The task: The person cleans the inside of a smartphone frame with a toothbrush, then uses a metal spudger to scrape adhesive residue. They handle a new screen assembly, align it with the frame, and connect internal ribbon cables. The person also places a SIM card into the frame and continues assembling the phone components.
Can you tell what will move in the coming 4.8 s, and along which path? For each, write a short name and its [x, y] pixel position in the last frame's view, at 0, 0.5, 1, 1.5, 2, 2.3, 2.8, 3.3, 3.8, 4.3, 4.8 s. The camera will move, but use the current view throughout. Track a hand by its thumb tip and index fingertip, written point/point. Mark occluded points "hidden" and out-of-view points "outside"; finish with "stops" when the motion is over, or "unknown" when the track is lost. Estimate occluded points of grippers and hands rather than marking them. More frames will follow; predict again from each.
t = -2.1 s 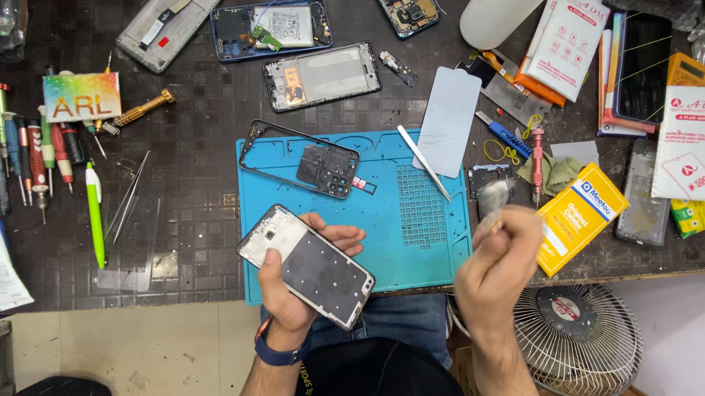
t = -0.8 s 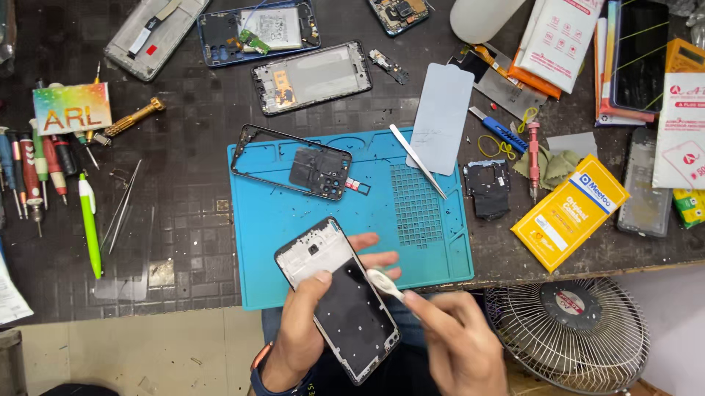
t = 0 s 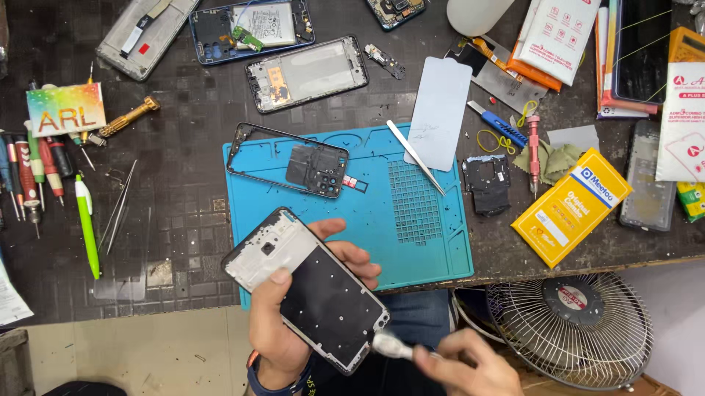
black and silver smartphone frame: [306, 289] [295, 288] [289, 281] [303, 277] [316, 279] [313, 278] [357, 334] [350, 349] [365, 353] [366, 355] [362, 372]
white and orange toothbrush: [441, 361] [449, 364] [424, 343] [388, 372] [384, 334] [377, 358] [435, 297] [478, 278] [447, 293] [429, 305] [489, 318]
left hand: [281, 268]/[335, 222] [277, 273]/[324, 224] [264, 278]/[318, 220] [206, 332]/[325, 225] [241, 341]/[339, 238] [227, 321]/[332, 233] [274, 282]/[410, 279] [290, 286]/[406, 313] [329, 308]/[394, 293] [330, 308]/[401, 297] [305, 319]/[413, 340]
right hand: [431, 359]/[420, 345] [430, 373]/[429, 366] [414, 352]/[412, 348] [376, 372]/[375, 349] [383, 353]/[372, 331] [373, 364]/[375, 345] [424, 309]/[410, 297] [469, 280]/[469, 253] [413, 297]/[418, 268] [404, 290]/[410, 271] [443, 296]/[450, 280]

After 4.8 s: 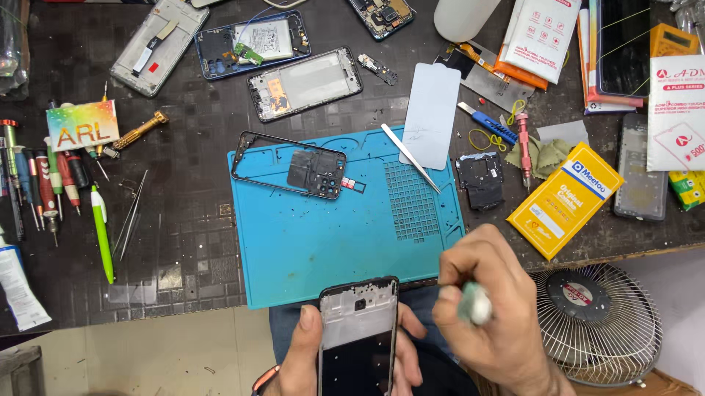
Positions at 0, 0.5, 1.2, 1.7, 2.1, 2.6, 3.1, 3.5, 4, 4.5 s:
black and silver smartphone frame: [357, 354] [337, 326] [265, 298] [269, 305] [266, 310] [273, 320] [267, 321] [278, 314] [255, 306] [278, 289]
white and orange toothbrush: [476, 299] [463, 271] [419, 343] [423, 342] [426, 330] [424, 328] [420, 344] [416, 323] [455, 338] [429, 229]
left hand: [301, 303]/[408, 326] [299, 261]/[375, 256] [223, 350]/[303, 240] [224, 348]/[315, 270] [223, 359]/[309, 262] [245, 372]/[310, 273] [245, 381]/[302, 270] [257, 362]/[304, 261] [208, 361]/[277, 284] [335, 272]/[297, 236]
right hand: [433, 281]/[438, 264] [417, 275]/[422, 282] [402, 340]/[388, 337] [417, 342]/[381, 321] [423, 342]/[384, 315] [428, 349]/[393, 306] [420, 350]/[385, 306] [416, 352]/[383, 304] [452, 350]/[435, 303] [419, 231]/[416, 204]

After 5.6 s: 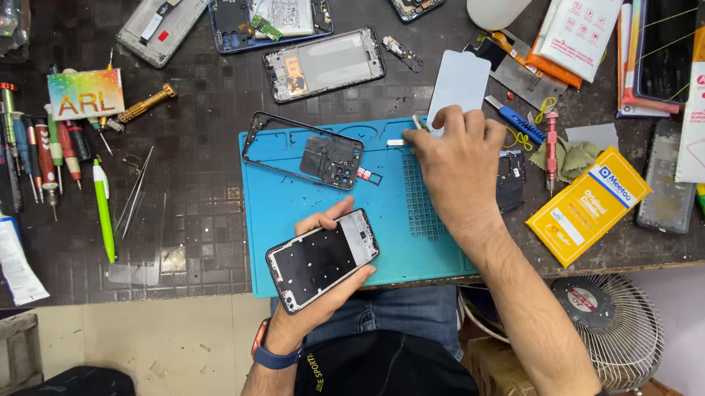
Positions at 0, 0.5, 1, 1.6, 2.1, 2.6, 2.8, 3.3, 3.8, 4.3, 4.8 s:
white and orange toothbrush: [446, 146] [465, 129] [481, 130] stops
metal spudger: [434, 146] [456, 133] [424, 228] [421, 258] [395, 261] [397, 252] [406, 273] [402, 286] [403, 280] [417, 268] [399, 278]
right hand: [414, 149]/[410, 135] [436, 118]/[445, 112] [424, 231]/[434, 223] [411, 258]/[425, 251] [390, 254]/[396, 256] [391, 243]/[398, 246] [402, 267]/[409, 270] [397, 283]/[403, 289] [402, 277]/[410, 283] [414, 265]/[425, 268] [398, 277]/[404, 281]

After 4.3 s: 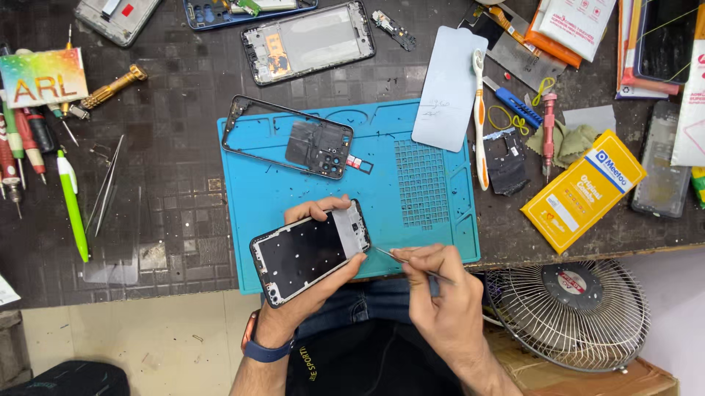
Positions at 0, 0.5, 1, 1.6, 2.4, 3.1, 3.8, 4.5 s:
black and silver smartphone frame: [310, 252] [312, 252] [312, 252] [310, 254] [287, 259] [286, 261] [302, 262] [344, 250]
white and orange toothbrush: [479, 119] [479, 119] [479, 119] [479, 119] [484, 120] [390, 345] [458, 237] [447, 156]
metal spudger: [412, 265] [394, 275] [400, 277] [448, 231] [427, 98] stops
left hand: [363, 259]/[328, 217] [363, 258]/[329, 218] [364, 257]/[329, 220] [360, 260]/[326, 217] [287, 254]/[320, 223] [297, 273]/[321, 214] [314, 263]/[307, 235] [357, 255]/[357, 222]
right hand: [409, 261]/[420, 265] [392, 274]/[399, 279] [396, 275]/[408, 284] [437, 220]/[442, 212] [470, 98]/[494, 103] [376, 344]/[378, 332] [445, 234]/[453, 227] [444, 141]/[458, 134]

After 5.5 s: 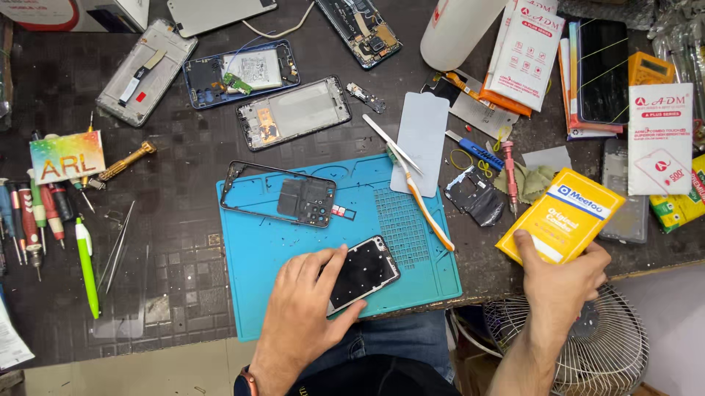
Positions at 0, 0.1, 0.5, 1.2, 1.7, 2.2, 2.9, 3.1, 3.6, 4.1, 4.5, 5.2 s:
yellow Meetoo screen box: [561, 223] [564, 224] [598, 235] [459, 346] [513, 352] [595, 332] [529, 152] stops
new screen assembly with yellow backing: hidden hidden hidden hidden [460, 336] [401, 307] [390, 289] [390, 297] [381, 299] [365, 290] [370, 302] [364, 306]
left hand: [360, 306]/[342, 247] [360, 307]/[342, 248] [346, 294]/[346, 274] [402, 315]/[409, 289] [379, 306]/[395, 288] [343, 296]/[356, 270] [331, 291]/[339, 265] [336, 295]/[345, 268] [353, 322]/[343, 285] [338, 297]/[331, 280] [344, 303]/[344, 284] [322, 294]/[368, 260]
right hand: [518, 239]/[582, 247] [527, 237]/[581, 247] [569, 268]/[606, 262] outside/[552, 295] [634, 341]/[625, 309] outside/[691, 289] [482, 291]/[556, 250] [441, 300]/[450, 280] [417, 309]/[427, 295] [453, 297]/[404, 302] [436, 312]/[398, 318] [397, 333]/[391, 337]

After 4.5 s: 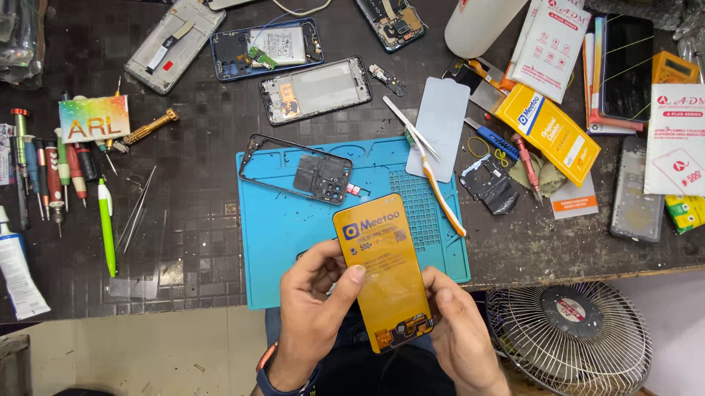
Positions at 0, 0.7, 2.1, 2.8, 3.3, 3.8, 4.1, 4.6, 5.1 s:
black and silver smartphone frame: [353, 258] [353, 258] [353, 258] [363, 258] [358, 256] [355, 252] [360, 251] [375, 256] [375, 255]
new screen assembly with yellow backing: [383, 273] [377, 276] [480, 310] [520, 306] [520, 303] [517, 290] [494, 284] [430, 274] [413, 274]
left hand: [359, 270]/[359, 253] [340, 256]/[384, 230] [374, 285]/[357, 228] [377, 274]/[356, 239] [369, 243]/[381, 228] [348, 227]/[379, 221] [314, 220]/[382, 220] [349, 230]/[394, 216] [351, 233]/[387, 225]
right hand: [447, 286]/[409, 293] [407, 305]/[400, 310] [496, 328]/[451, 286] [540, 301]/[493, 263] [536, 300]/[477, 253] [547, 288]/[465, 246] [504, 306]/[465, 239] [435, 293]/[445, 256] [418, 292]/[432, 258]

